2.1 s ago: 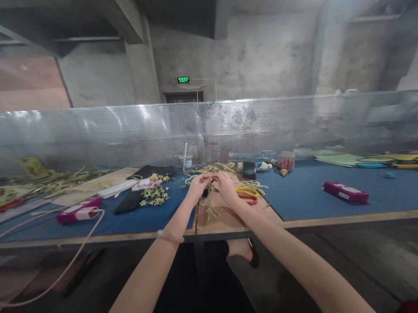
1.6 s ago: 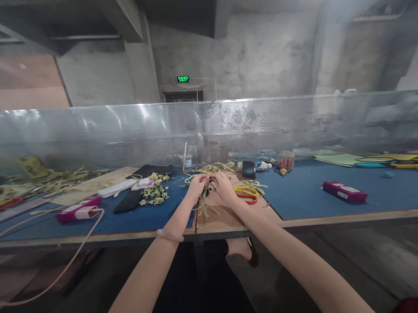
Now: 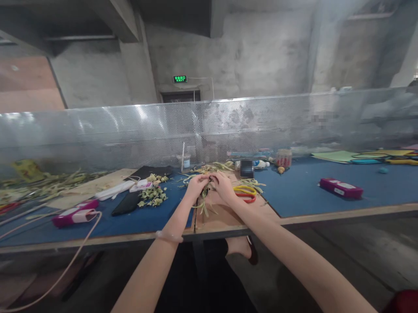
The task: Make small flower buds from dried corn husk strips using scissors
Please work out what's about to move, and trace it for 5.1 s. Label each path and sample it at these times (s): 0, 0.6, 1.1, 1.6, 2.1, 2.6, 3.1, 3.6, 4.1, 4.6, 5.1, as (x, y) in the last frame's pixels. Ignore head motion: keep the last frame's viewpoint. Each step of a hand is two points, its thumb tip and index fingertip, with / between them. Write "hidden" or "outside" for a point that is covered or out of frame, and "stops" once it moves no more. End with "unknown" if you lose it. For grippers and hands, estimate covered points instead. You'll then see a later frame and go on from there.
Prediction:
bundle of pale green corn husk strips: (206, 189) (205, 189) (205, 188) (205, 187) (204, 185) (203, 183) (203, 182) (204, 181) (213, 177) (211, 179) (213, 173)
left hand: (209, 181)/(210, 179) (208, 179)/(209, 177) (210, 179)/(210, 178) (207, 177)/(207, 178) (202, 173)/(202, 175) (197, 171)/(197, 174) (199, 171)/(199, 176) (200, 173)/(199, 177) (208, 176)/(207, 174) (209, 175)/(206, 173) (204, 173)/(200, 172)
right hand: (213, 178)/(208, 178) (213, 178)/(207, 177) (213, 178)/(209, 178) (211, 180)/(209, 179) (212, 181)/(212, 182) (212, 183)/(212, 184) (216, 186)/(213, 185) (218, 185)/(214, 184) (223, 171)/(220, 170) (218, 173)/(219, 172) (220, 170)/(223, 166)

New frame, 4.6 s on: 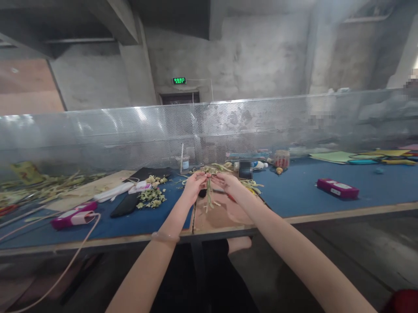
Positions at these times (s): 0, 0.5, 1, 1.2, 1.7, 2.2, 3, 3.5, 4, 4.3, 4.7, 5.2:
bundle of pale green corn husk strips: (210, 181) (212, 175) (220, 204) (221, 203) (221, 200) stops
left hand: (207, 177)/(204, 175) (203, 174)/(199, 173) (219, 208)/(214, 206) (223, 211)/(216, 207) (225, 209)/(219, 204) (223, 198)/(218, 196) (229, 205)/(227, 203) (229, 208)/(229, 206) (229, 207)/(228, 205) (229, 208)/(228, 206) (228, 206)/(227, 204) (225, 203)/(223, 202)
right hand: (216, 174)/(218, 174) (218, 172)/(221, 168) (221, 207)/(222, 202) (222, 209)/(224, 204) (226, 206)/(225, 201) (228, 200)/(228, 197) (227, 202)/(233, 182) (249, 240)/(235, 219) (250, 284)/(244, 269) unknown

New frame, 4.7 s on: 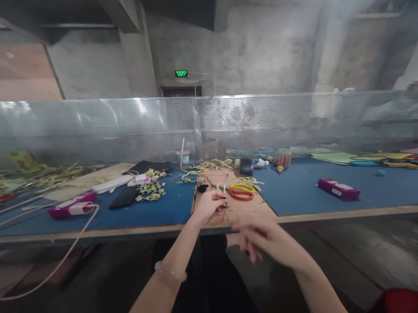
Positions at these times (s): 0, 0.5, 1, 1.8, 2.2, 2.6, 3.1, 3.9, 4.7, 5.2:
left hand: (227, 202)/(226, 200) (224, 198)/(223, 197) (224, 196)/(220, 196) (224, 201)/(226, 198) (224, 197)/(225, 197) (224, 197)/(222, 194) (223, 196)/(221, 193) (223, 197)/(226, 195) (224, 198)/(226, 199) (225, 202)/(228, 201)
right hand: (242, 230)/(230, 231) (223, 201)/(223, 203) (228, 201)/(224, 199) (226, 200)/(223, 199) (226, 201)/(224, 193) (226, 201)/(223, 199) (227, 200)/(223, 200) (228, 197)/(227, 198) stops

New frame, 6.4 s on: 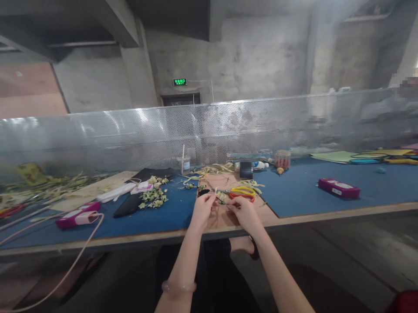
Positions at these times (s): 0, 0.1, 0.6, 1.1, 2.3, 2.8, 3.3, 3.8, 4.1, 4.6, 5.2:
left hand: (217, 195)/(218, 201) (216, 194)/(217, 200) (211, 191)/(212, 198) (216, 194)/(215, 201) (216, 197)/(216, 199) (221, 199)/(221, 198) (224, 200)/(222, 202) (223, 199)/(221, 201) (223, 199)/(222, 202) (223, 196)/(225, 207) (224, 201)/(222, 202)
right hand: (229, 206)/(228, 208) (230, 205)/(229, 208) (232, 206)/(232, 209) (220, 210)/(219, 206) (225, 206)/(222, 206) (229, 203)/(225, 203) (227, 202)/(227, 204) (225, 202)/(224, 203) (227, 202)/(223, 202) (228, 205)/(224, 199) (229, 202)/(225, 199)

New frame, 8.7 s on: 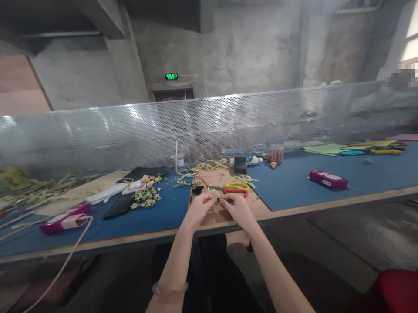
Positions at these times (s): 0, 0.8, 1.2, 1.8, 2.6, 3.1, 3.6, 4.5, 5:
left hand: (217, 199)/(220, 200) (219, 199)/(221, 201) (216, 197)/(219, 201) (209, 191)/(209, 194) (210, 193)/(209, 198) (211, 193)/(210, 199) stops
right hand: (222, 201)/(219, 203) (222, 200)/(222, 205) (221, 199)/(223, 206) (222, 202)/(224, 207) (224, 196)/(223, 196) (211, 194)/(214, 205) (216, 199)/(217, 205) stops

